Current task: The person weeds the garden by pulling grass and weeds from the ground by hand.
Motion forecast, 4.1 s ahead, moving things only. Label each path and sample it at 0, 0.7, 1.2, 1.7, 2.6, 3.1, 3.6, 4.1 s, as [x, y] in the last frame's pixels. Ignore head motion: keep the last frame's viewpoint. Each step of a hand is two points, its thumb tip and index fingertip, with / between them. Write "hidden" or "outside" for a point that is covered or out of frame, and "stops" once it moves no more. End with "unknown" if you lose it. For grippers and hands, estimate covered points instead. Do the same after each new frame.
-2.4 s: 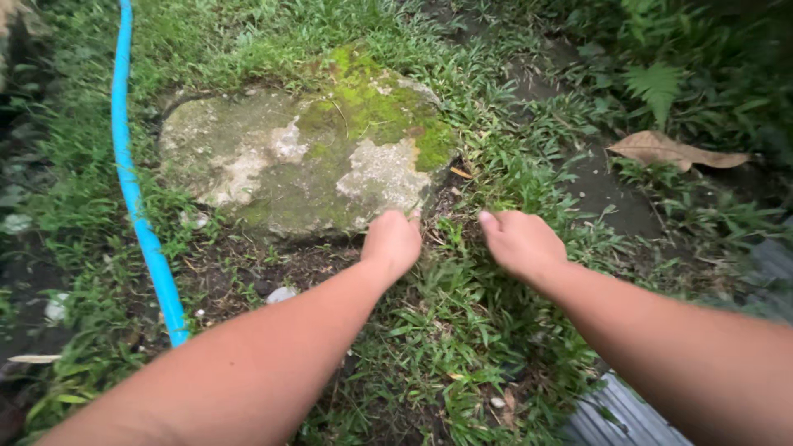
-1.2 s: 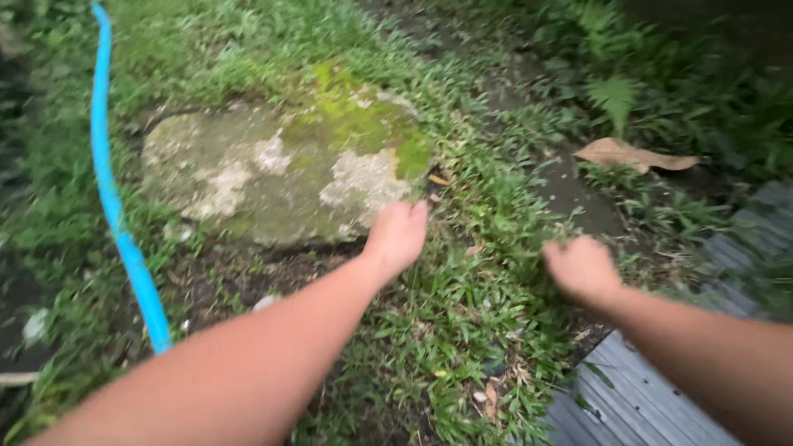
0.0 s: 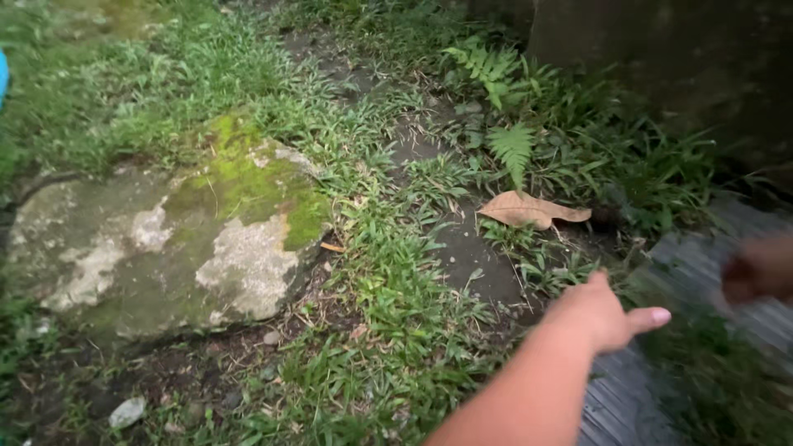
large dry brown leaf: [528, 211] [528, 211] [528, 211] [528, 211] [543, 189] [540, 216] [555, 235] [555, 235]
tuft of grass with dark soil: [605, 218] [630, 201] [599, 204] [470, 270] [530, 207] [600, 214] hidden hidden
left hand: [656, 308]/[615, 293] [545, 265]/[537, 274] [411, 278]/[385, 249] [429, 225]/[470, 261] [525, 228]/[516, 236] [569, 256]/[560, 253] [616, 279]/[596, 270] [622, 184]/[634, 173]
right hand: [699, 251]/[719, 258] [636, 186]/[655, 195] [618, 189]/[631, 199] [451, 241]/[467, 253] [581, 191]/[595, 209] [575, 233]/[582, 249] [577, 186]/[588, 201] [657, 178]/[656, 189]

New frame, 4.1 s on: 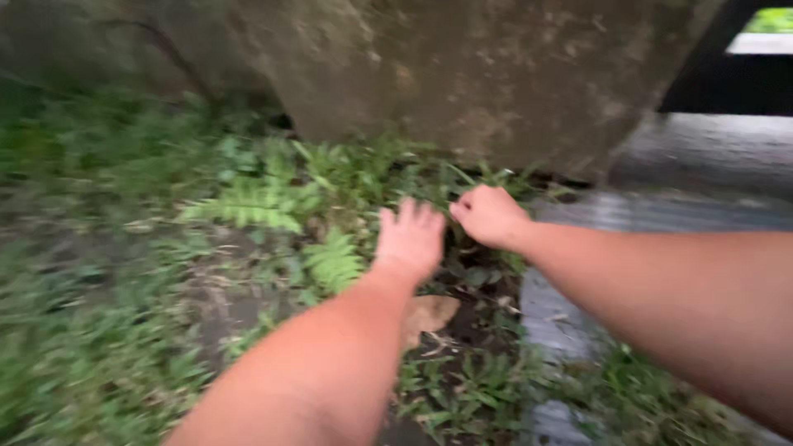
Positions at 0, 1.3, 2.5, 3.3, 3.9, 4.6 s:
bunch of weeds with muddy roots: hidden [428, 237] [449, 196] [378, 215] [380, 224] [402, 221]
left hand: [430, 237]/[434, 215] [384, 223]/[386, 207] [402, 246]/[397, 240] [360, 233]/[357, 227] [308, 255]/[301, 252] [342, 273]/[344, 249]
right hand: [455, 209]/[460, 215] [417, 224]/[440, 232] [444, 178]/[454, 190] [387, 222]/[387, 211] [396, 231]/[406, 225] [406, 239]/[428, 234]

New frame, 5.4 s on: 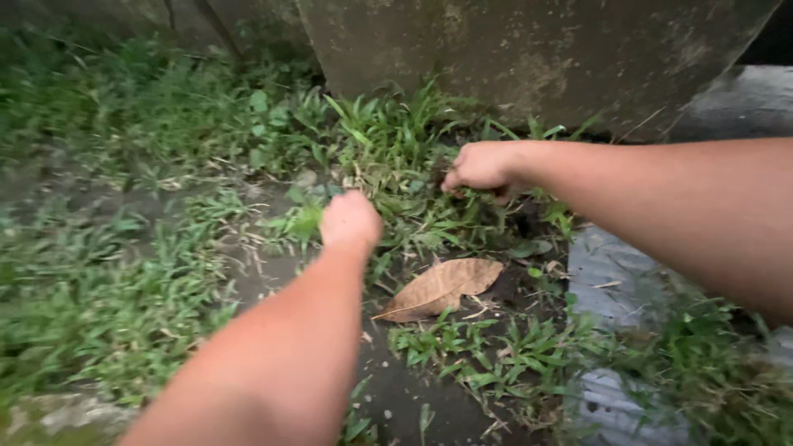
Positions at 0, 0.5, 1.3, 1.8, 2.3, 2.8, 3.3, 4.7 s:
bunch of weeds with muddy roots: [440, 173] [415, 173] [376, 202] [388, 210] [490, 133] [468, 181] [541, 108] [483, 236]
left hand: [361, 211]/[359, 212] [325, 200]/[307, 196] [362, 243]/[358, 229] [368, 224]/[361, 226] [380, 216]/[372, 225] [431, 239]/[419, 223] [455, 231]/[455, 229] [471, 253]/[459, 260]
right hand: [443, 188]/[457, 195] [422, 184]/[424, 189] [394, 204]/[399, 204] [403, 217]/[406, 215] [499, 133]/[505, 127] [485, 192]/[483, 189] [534, 119]/[550, 110] [491, 258]/[505, 238]

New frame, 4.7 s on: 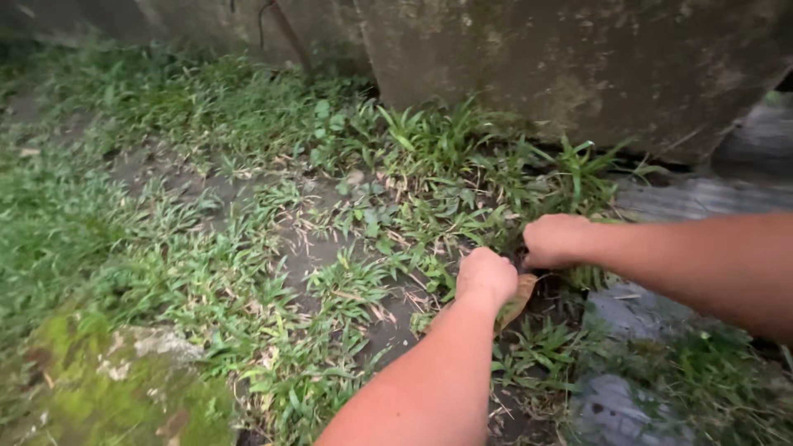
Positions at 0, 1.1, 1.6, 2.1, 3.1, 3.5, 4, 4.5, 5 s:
large dry brown leaf: [517, 299] [517, 299] [517, 299] [517, 299] [602, 317] [676, 330] [662, 358] stops
long light-green fern frond: hidden [550, 226] [471, 320] [523, 329] [603, 281] outside [767, 419] stops
bunch of weeds with muddy roots: [520, 248] [523, 184] [474, 299] [531, 290] [598, 255] hidden hidden hidden hidden
left hand: [507, 262]/[495, 268] [512, 144]/[525, 159] [467, 264]/[462, 263] [513, 236]/[497, 250] [554, 217]/[559, 224] outside/[756, 314] [556, 256]/[559, 254] [525, 250]/[552, 267] [446, 260]/[430, 253]
right hand: [527, 270]/[543, 252] [526, 193]/[532, 195] [520, 207]/[559, 223] [550, 264]/[569, 279] [588, 230]/[591, 242] [579, 180]/[588, 167] [571, 213]/[587, 206] [538, 249]/[544, 255] [458, 262]/[470, 267]

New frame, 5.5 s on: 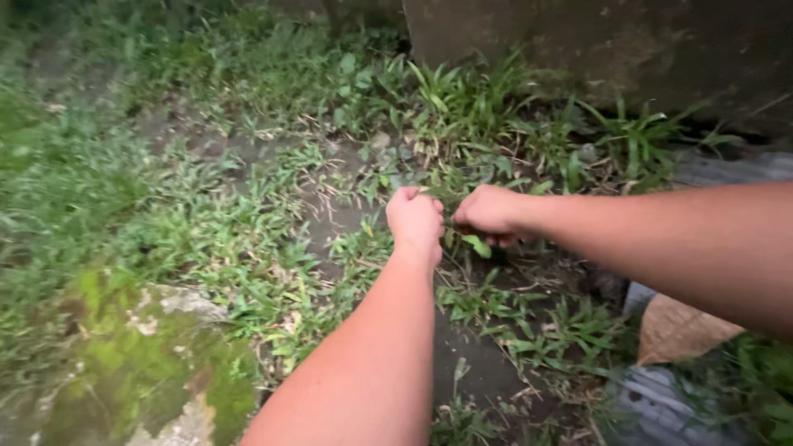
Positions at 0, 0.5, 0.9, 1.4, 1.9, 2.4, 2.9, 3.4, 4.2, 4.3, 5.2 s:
bunch of broad-leaved weeds: [353, 77] [353, 77] [353, 77] [353, 77] [353, 77] [353, 77] [353, 77] [373, 62] [359, 107] [354, 115] [371, 131]
left hand: [425, 194]/[429, 190] [464, 206]/[462, 202] [457, 210]/[446, 211] [445, 125]/[452, 121] [408, 114]/[396, 124] [413, 121]/[419, 123] [406, 135]/[407, 127] [371, 62]/[379, 65] [382, 116]/[392, 116] [380, 133]/[389, 136] [360, 144]/[360, 149]
right hand: [458, 219]/[465, 232] [432, 178]/[422, 188] [451, 121]/[447, 137] [485, 119]/[480, 132] [464, 68]/[450, 73] [440, 89]/[448, 95] [414, 115]/[424, 125] [402, 63]/[400, 76] [389, 100]/[382, 116] [385, 117]/[377, 132] [402, 136]/[394, 153]

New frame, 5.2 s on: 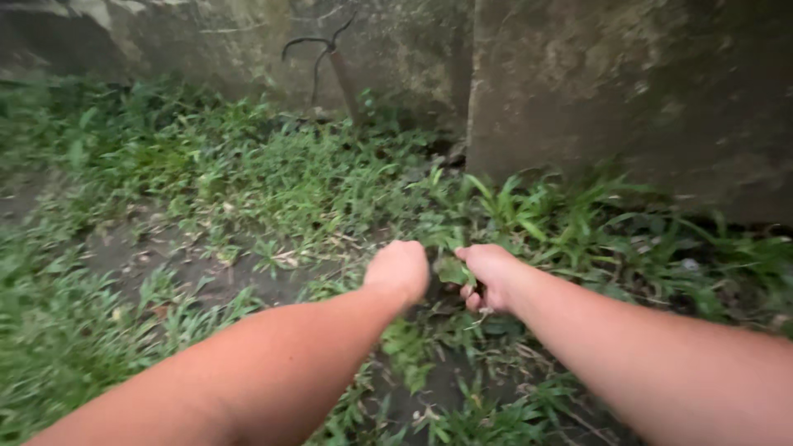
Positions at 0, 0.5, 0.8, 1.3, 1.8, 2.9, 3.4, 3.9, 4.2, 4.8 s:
bunch of broad-leaved weeds: [454, 270] [453, 286] [475, 258] [467, 256] [449, 225] [422, 222] [436, 205] [486, 223] [433, 165] [438, 217]
narrow green fern frond: [406, 349] [427, 352] stops
left hand: [418, 270]/[414, 272] [432, 256]/[419, 240] [427, 234]/[427, 213] [402, 223]/[412, 194] [386, 246]/[386, 248] [406, 276]/[394, 270] [406, 224]/[403, 213] [406, 218]/[404, 218] [422, 259]/[419, 266] [383, 198]/[381, 190]
right hand: [456, 250]/[452, 271] [428, 247]/[428, 271] [465, 233]/[457, 242] [451, 232]/[445, 236] [443, 233]/[433, 243] [449, 238]/[441, 228] [461, 213]/[465, 210] [507, 231]/[491, 243] [444, 182]/[450, 176] [460, 231]/[463, 228]

